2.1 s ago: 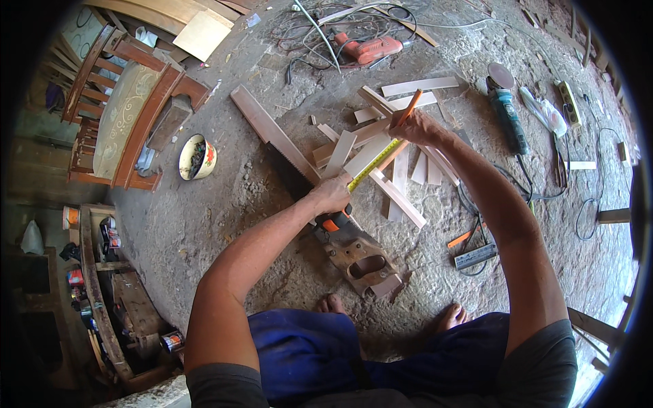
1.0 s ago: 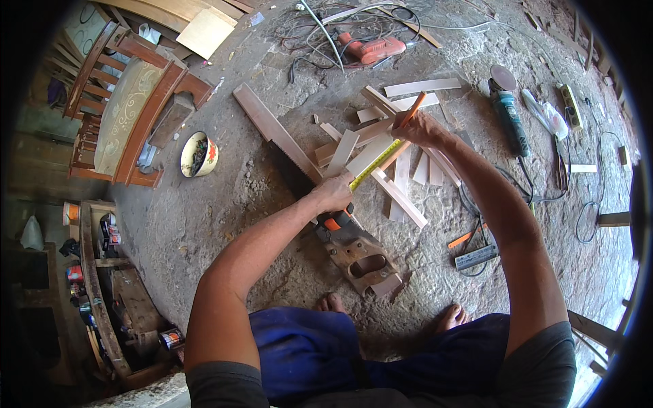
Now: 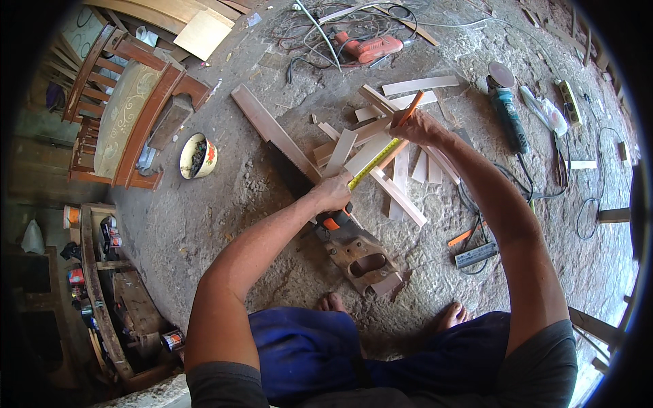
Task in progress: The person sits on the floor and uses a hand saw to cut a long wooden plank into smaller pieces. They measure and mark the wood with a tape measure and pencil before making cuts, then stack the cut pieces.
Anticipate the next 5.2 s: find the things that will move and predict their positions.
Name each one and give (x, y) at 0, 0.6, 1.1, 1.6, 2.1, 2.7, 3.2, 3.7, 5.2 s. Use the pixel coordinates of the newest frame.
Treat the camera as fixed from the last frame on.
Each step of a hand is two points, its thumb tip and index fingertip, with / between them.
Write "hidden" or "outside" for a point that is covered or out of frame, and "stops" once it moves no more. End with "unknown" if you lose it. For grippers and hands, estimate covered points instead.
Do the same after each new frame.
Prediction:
orange and blue tape measure: (331, 218) (331, 219) (330, 220) (331, 220) (330, 219) (332, 219) (384, 184) (416, 199) (438, 261)
orange pencil: (411, 108) (408, 109) (408, 111) (407, 111) (407, 111) (425, 91) (390, 160) (421, 180) (423, 235)
short pale wooden strip: (367, 154) (366, 154) (365, 154) (364, 154) (364, 154) (371, 148) (396, 132) (396, 132) (388, 129)
left hand: (345, 189)/(346, 180) (343, 191)/(344, 181) (343, 191)/(345, 180) (343, 189)/(344, 180) (342, 190)/(345, 180) (353, 191)/(348, 192) (372, 145)/(379, 149) (398, 152)/(404, 158) (380, 151)/(374, 146)
right hand: (391, 133)/(395, 131) (391, 136)/(393, 133) (392, 138)/(391, 134) (391, 138)/(391, 134) (392, 136)/(391, 133) (395, 107)/(400, 118) (398, 175)/(391, 183) (410, 213)/(409, 202) (431, 251)/(434, 235)

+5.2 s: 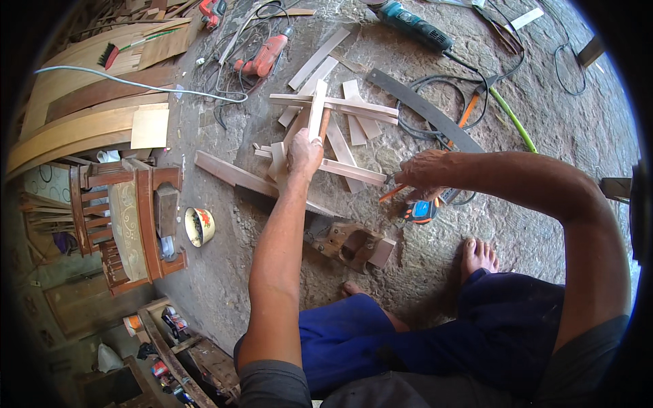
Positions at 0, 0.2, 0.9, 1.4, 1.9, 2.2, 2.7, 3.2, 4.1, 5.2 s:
orange pencil: (397, 190) (398, 186) (387, 172) (360, 125) (341, 53) (355, 58) (337, 44) (368, 81) (361, 87) (360, 90)
right hand: (413, 201)/(410, 183) (414, 194)/(411, 178) (404, 177)/(403, 164) (375, 132)/(390, 133) (351, 68)/(362, 74) (364, 73)/(374, 77) (338, 65)/(349, 75) (344, 90)/(348, 90) (343, 100)/(340, 97) (342, 101)/(339, 99)

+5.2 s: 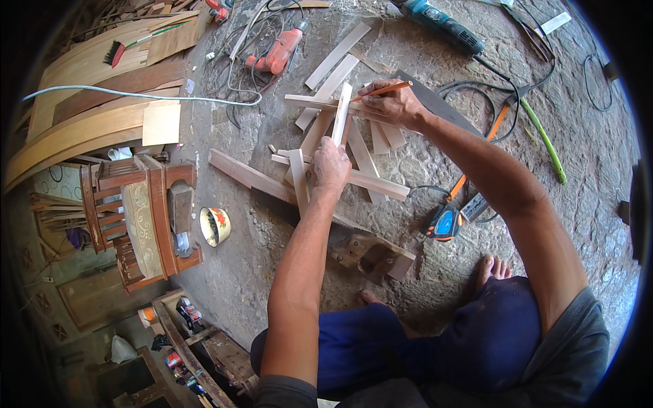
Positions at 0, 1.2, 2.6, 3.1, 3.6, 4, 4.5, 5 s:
orange pencil: (384, 91) (410, 69) (356, 171) (373, 147) (376, 144) (380, 144) (385, 142) (387, 141)
short pale wooden strip: (341, 118) (341, 113) (298, 191) (291, 185) (300, 184) (302, 183) (306, 183) (308, 186)
short pale wooden strip: (299, 178) (299, 178) (299, 178) (299, 178) (305, 191) stops
left hand: (342, 148)/(332, 148) (342, 141)/(332, 141) (300, 187)/(299, 183) (299, 179)/(293, 184) (305, 179)/(298, 181) unknown
right hand: (364, 103)/(361, 100) (386, 68)/(385, 81) (362, 193)/(366, 193) (377, 171)/(379, 170) (378, 166)/(380, 167) (383, 166)/(384, 166) (386, 164)/(388, 163) (389, 161)/(391, 162)

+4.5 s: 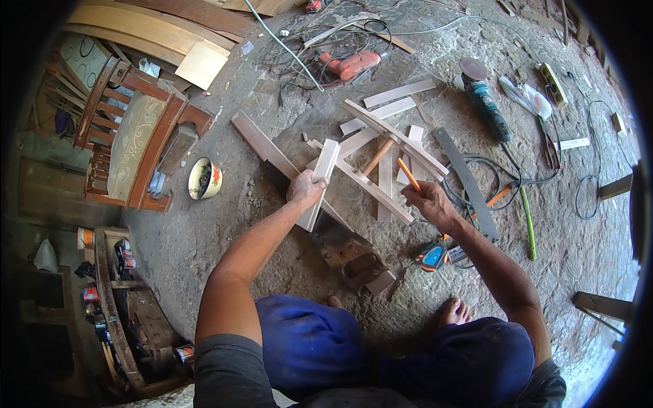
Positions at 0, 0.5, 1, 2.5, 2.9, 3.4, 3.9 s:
orange pencil: (410, 176) (411, 177) (395, 176) (407, 128) (405, 147) (373, 160) (388, 136)
short pale wooden strip: (318, 183) (319, 186) (338, 178) (224, 226) (220, 223) (210, 230) (215, 222)
short pale wooden strip: (322, 188) (324, 188) (346, 179) (190, 264) (163, 265) (163, 260) (177, 229)
H-shaped wooden frame with dowel: (377, 157) (377, 157) (377, 157) (377, 157) (375, 160) (336, 176) (321, 175)
left hand: (326, 181)/(316, 181) (327, 187)/(314, 184) (345, 173)/(342, 176) (168, 172)/(191, 159) (172, 178)/(194, 156) (160, 188)/(184, 159) (170, 184)/(197, 153)
right hand: (405, 193)/(403, 194) (407, 193)/(406, 195) (390, 197)/(391, 196) (415, 140)/(421, 135) (414, 163)/(422, 152) (384, 172)/(392, 168) (385, 151)/(395, 151)

